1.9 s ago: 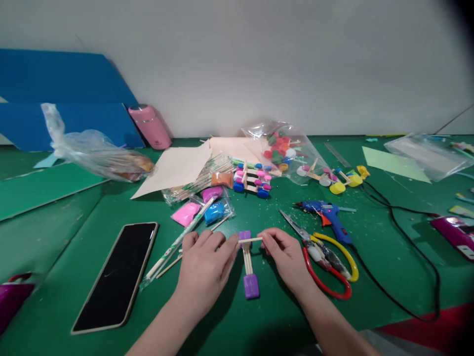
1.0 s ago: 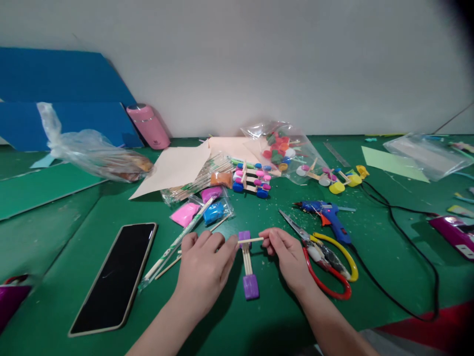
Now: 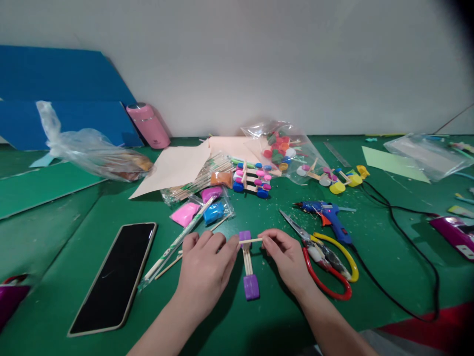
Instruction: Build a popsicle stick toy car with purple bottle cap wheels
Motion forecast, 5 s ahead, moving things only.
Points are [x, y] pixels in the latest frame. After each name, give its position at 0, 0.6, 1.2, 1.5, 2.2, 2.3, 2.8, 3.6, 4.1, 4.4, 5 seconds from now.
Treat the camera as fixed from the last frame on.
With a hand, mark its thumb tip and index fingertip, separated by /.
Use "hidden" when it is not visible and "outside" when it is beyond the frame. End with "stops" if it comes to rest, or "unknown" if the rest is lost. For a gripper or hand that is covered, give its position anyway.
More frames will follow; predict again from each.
right hand: [264, 237]/[259, 241] [265, 237]/[258, 241] [265, 237]/[258, 241] [265, 237]/[258, 241] [264, 237]/[258, 241] [265, 237]/[259, 241] [268, 235]/[260, 234] [276, 230]/[265, 230] stops

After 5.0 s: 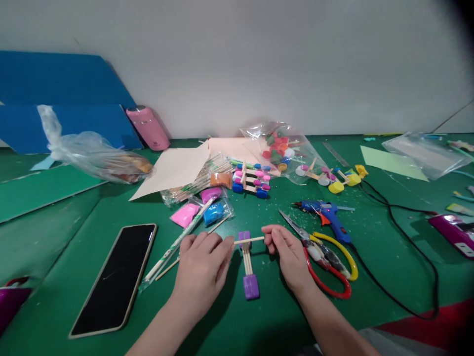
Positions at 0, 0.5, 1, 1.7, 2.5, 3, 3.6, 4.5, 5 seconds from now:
wooden stick: [247, 240] [247, 241] [247, 241] [247, 241] [247, 241] [247, 240] [247, 240] [229, 236] [246, 234]
red and yellow scissors: [318, 252] [318, 252] [318, 252] [318, 252] [318, 252] [318, 252] [318, 252] [321, 251] [291, 274]
left hand: [228, 247]/[235, 243] [229, 247]/[235, 244] [229, 247]/[235, 245] [228, 247]/[235, 245] [230, 248]/[235, 244] [229, 247]/[236, 243] [229, 251]/[239, 244] [227, 244]/[231, 260] [239, 249]/[245, 254]

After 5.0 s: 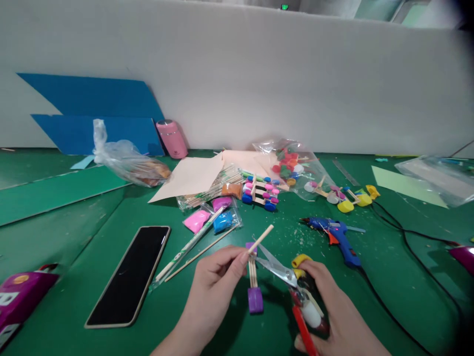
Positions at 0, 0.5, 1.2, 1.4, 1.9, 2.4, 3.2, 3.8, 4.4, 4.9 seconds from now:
wooden stick: [256, 243] [271, 254] [284, 269] [282, 266] [280, 266] [278, 273] [272, 297] [272, 291] [273, 287] [276, 289]
red and yellow scissors: [298, 289] [296, 291] [303, 308] [302, 306] [302, 310] [301, 314] [297, 325] stops
left hand: [249, 257]/[255, 262] [256, 263]/[262, 283] [263, 278]/[272, 293] [262, 273]/[270, 282] [265, 275]/[267, 294] [264, 281]/[268, 296] [254, 311]/[264, 314] [262, 303]/[260, 321] [264, 296]/[262, 316] [267, 301]/[259, 318]
right hand: [305, 328]/[296, 269] [295, 329]/[291, 270] [304, 331]/[294, 300] [300, 326]/[292, 290] [303, 331]/[291, 297] [302, 328]/[289, 303] [296, 341]/[290, 316] [298, 340]/[288, 312] [297, 334]/[289, 313] [297, 333]/[292, 315]

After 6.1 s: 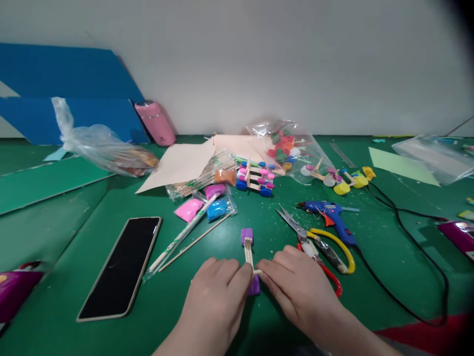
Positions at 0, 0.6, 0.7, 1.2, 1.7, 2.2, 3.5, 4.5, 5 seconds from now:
wooden stick: [257, 272] [256, 272] [256, 270] [264, 308] [277, 255] [281, 273] [249, 268] [251, 265] [256, 271]
wooden stick offcut: hidden hidden hidden hidden [229, 255] [196, 249] stops
red and yellow scissors: [312, 247] [312, 247] [312, 247] [312, 247] [312, 247] [312, 247] [320, 262] [307, 301] [307, 307]
left hand: [244, 280]/[254, 276] [242, 283]/[252, 275] [243, 282]/[253, 272] [260, 304]/[267, 321] [226, 260]/[231, 263] [246, 269]/[254, 264] [252, 267]/[264, 280] [257, 276]/[267, 288] [261, 280]/[269, 300]
right hand: [262, 273]/[257, 274] [262, 272]/[262, 286] [262, 271]/[263, 286] [267, 300]/[267, 325] [279, 257]/[268, 267] [280, 272]/[267, 274] [334, 263]/[317, 249] [319, 341]/[296, 277] [313, 333]/[292, 293]

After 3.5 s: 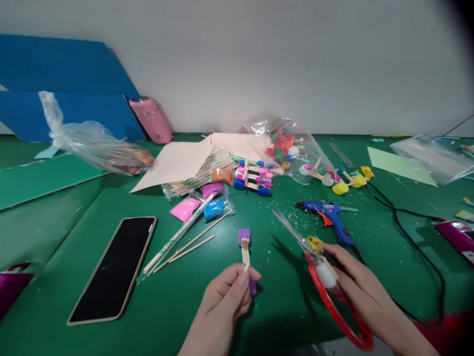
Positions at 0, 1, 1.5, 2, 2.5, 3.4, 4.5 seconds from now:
wooden stick: [246, 270] [248, 267] [253, 273] [265, 285] [261, 276] [267, 288] [253, 285]
red and yellow scissors: [318, 263] [305, 304] [305, 310] [307, 318] [307, 309] [310, 324] [320, 242]
left hand: [249, 269]/[261, 282] [254, 278]/[264, 290] [259, 282]/[267, 303] [266, 283]/[272, 308] [261, 277]/[270, 297] [271, 288]/[279, 314] [251, 296]/[257, 275]
right hand: [332, 265]/[316, 250] [317, 344]/[294, 279] [311, 337]/[290, 295] [302, 342]/[297, 326] [308, 340]/[296, 310] [303, 344]/[304, 331] [257, 270]/[251, 256]

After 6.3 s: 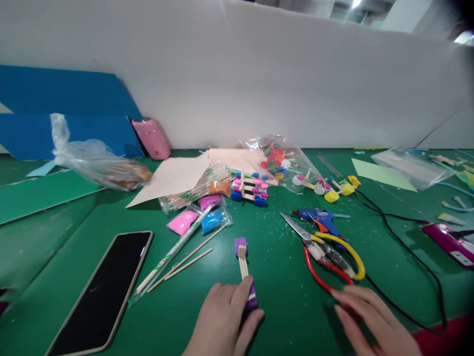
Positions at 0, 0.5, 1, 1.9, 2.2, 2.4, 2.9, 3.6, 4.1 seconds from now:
wooden stick: [252, 296] [249, 280] [247, 262] [255, 287] [305, 297] [232, 234] [226, 240] [252, 269] [254, 271]
left hand: [257, 308]/[256, 281] [247, 278]/[254, 291] [238, 268]/[242, 274] [243, 285]/[241, 296] [264, 278]/[272, 280] [220, 244]/[229, 243] [216, 251]/[224, 252] [237, 276]/[248, 274] [242, 275]/[253, 274]
right hand: [343, 314]/[334, 298] [256, 276]/[244, 270] [260, 259]/[253, 260] [306, 262]/[290, 241] [286, 262]/[242, 260] [294, 266]/[272, 247] [328, 222]/[325, 215] [329, 228]/[331, 231] [334, 228]/[336, 229]

